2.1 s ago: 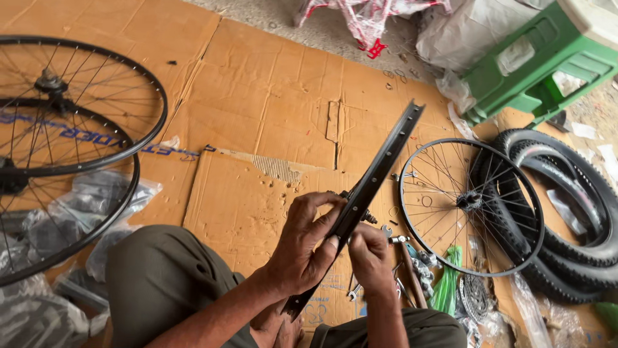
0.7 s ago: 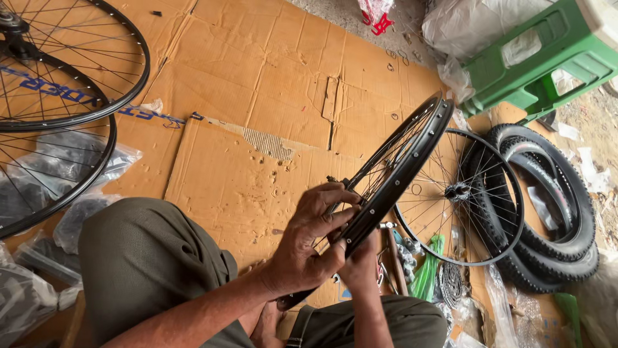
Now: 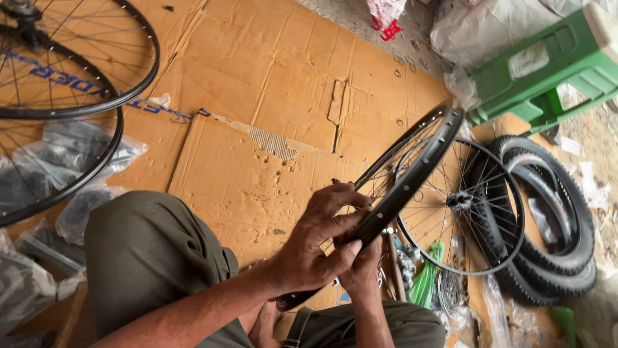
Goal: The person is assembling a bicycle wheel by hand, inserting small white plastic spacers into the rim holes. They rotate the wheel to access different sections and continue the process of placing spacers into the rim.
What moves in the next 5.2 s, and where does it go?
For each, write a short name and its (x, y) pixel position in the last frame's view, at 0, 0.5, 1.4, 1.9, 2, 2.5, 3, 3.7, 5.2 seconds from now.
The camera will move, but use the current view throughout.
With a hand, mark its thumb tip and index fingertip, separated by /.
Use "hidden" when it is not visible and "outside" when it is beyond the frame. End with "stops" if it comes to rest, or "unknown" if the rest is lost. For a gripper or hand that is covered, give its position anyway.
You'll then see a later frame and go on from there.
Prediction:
black spoked bicycle wheel: (370, 203) (387, 198) (373, 208) (375, 212) (373, 215) (378, 222) stops
left hand: (359, 245)/(371, 217) (362, 230)/(367, 215) (360, 233)/(370, 206) (365, 235)/(364, 215) (366, 241)/(375, 220) (371, 247)/(381, 219) (369, 248)/(374, 232) (369, 241)/(380, 211) (369, 252)/(385, 225)
right hand: (347, 232)/(356, 212) (382, 206)/(374, 202) (344, 217)/(350, 204) (360, 232)/(360, 216) (352, 233)/(355, 208) (363, 230)/(374, 221) (358, 245)/(353, 211) (393, 218)/(390, 209) (358, 235)/(370, 227)

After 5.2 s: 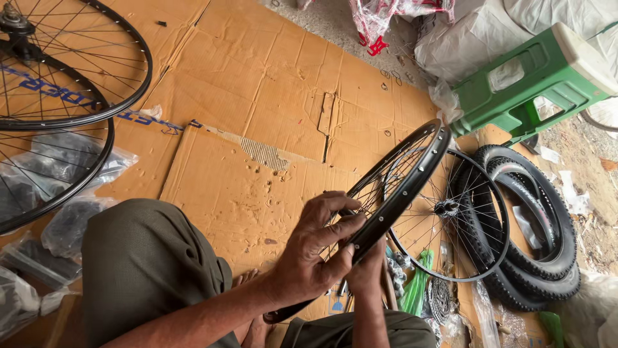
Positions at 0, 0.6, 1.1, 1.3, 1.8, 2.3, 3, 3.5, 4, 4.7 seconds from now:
left hand: (351, 247)/(365, 221) (359, 243)/(363, 215) (354, 232)/(363, 209) (357, 224)/(357, 201) (350, 236)/(362, 209) (338, 235)/(355, 210) (345, 247)/(363, 223) (359, 253)/(366, 227) (355, 246)/(364, 223) (353, 251)/(368, 219)
right hand: (344, 236)/(354, 228) (339, 237)/(346, 219) (337, 234)/(352, 232) (353, 235)/(360, 233) (353, 232)/(342, 230) (333, 240)/(330, 227) (342, 257)/(337, 232) (335, 240)/(339, 230) (337, 249)/(334, 237) (355, 249)/(343, 234)

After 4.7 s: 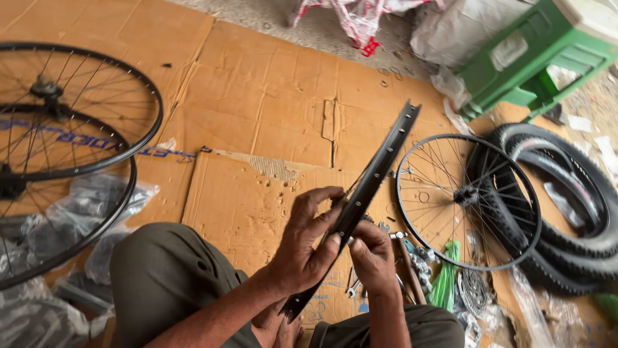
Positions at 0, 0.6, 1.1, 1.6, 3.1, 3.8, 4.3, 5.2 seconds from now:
left hand: (338, 237)/(349, 207) (340, 248)/(351, 218) (345, 251)/(354, 222) (347, 251)/(356, 223) (340, 239)/(351, 212) (338, 239)/(351, 209) (346, 238)/(356, 208) (347, 237)/(358, 209)
right hand: (350, 239)/(339, 227) (343, 250)/(349, 243) (347, 263)/(345, 250) (352, 253)/(354, 236) (336, 240)/(339, 228) (352, 244)/(343, 222) (353, 236)/(356, 224) (352, 227)/(361, 218)

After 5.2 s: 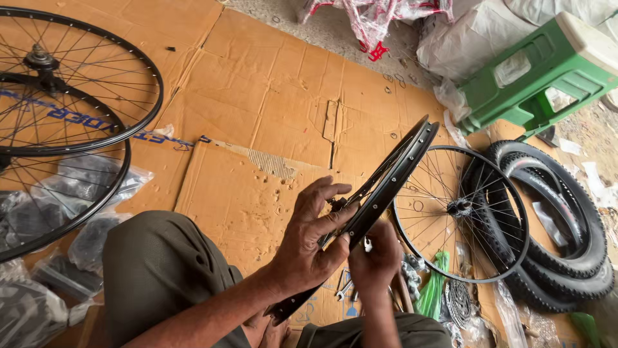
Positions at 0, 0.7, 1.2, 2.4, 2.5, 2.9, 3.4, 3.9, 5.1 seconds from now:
small silver spoke key: hidden hidden hidden hidden hidden hidden (373, 205) (321, 214) hidden
left hand: (347, 239)/(360, 211) (360, 241)/(351, 225) (347, 237)/(351, 221) (357, 238)/(358, 218) (351, 233)/(343, 217) (355, 233)/(350, 201) (341, 223)/(350, 202) (319, 209)/(331, 187) (364, 246)/(371, 222)
right hand: (350, 229)/(359, 221) (356, 247)/(349, 222) (342, 229)/(338, 214) (334, 233)/(335, 214) (332, 243)/(328, 222) (334, 240)/(346, 220) (373, 215)/(368, 207) (309, 216)/(320, 203) (355, 237)/(365, 231)

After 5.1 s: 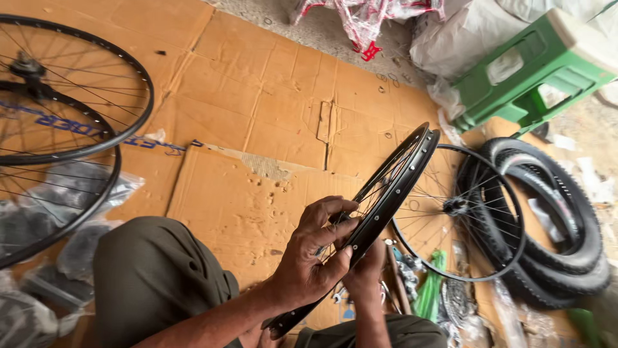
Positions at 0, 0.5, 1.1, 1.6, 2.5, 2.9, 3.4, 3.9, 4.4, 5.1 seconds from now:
left hand: (352, 251)/(359, 226) (348, 254)/(358, 230) (355, 245)/(357, 220) (358, 248)/(362, 216) (337, 224)/(345, 198) (326, 229)/(343, 202) (336, 241)/(350, 212) (340, 253)/(356, 226) (344, 258)/(359, 231) (352, 250)/(358, 228)
right hand: (346, 242)/(356, 234) (377, 252)/(367, 236) (350, 240)/(361, 225) (335, 238)/(340, 213) (337, 236)/(339, 220) (315, 236)/(317, 226) (337, 252)/(339, 224) (332, 249)/(345, 228) (336, 268)/(339, 239) (337, 264)/(335, 243)

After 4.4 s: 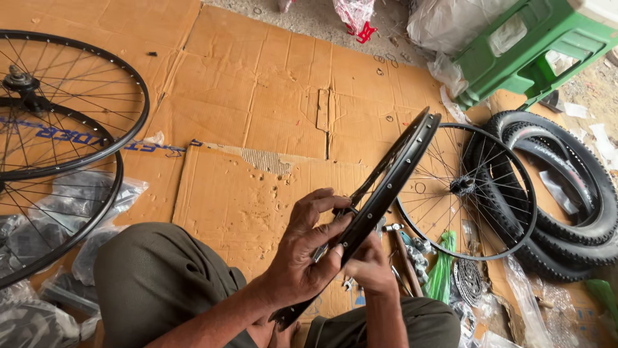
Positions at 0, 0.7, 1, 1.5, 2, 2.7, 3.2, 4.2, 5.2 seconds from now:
black spoked bicycle wheel: (359, 215) (365, 216) (367, 204) (365, 208) (368, 209) (373, 211) (375, 210) (369, 214) (370, 215)
left hand: (344, 248)/(356, 221) (351, 240)/(356, 217) (344, 236)/(350, 223) (345, 240)/(353, 216) (346, 252)/(357, 224) (347, 253)/(359, 228) (352, 238)/(359, 215) (352, 243)/(353, 222) (354, 232)/(364, 207)
right hand: (340, 257)/(342, 228) (339, 253)/(337, 232) (355, 213)/(353, 204) (355, 237)/(340, 225) (349, 247)/(356, 231) (374, 256)/(368, 241) (357, 241)/(374, 227) (349, 243)/(358, 232) (383, 220)/(387, 211)

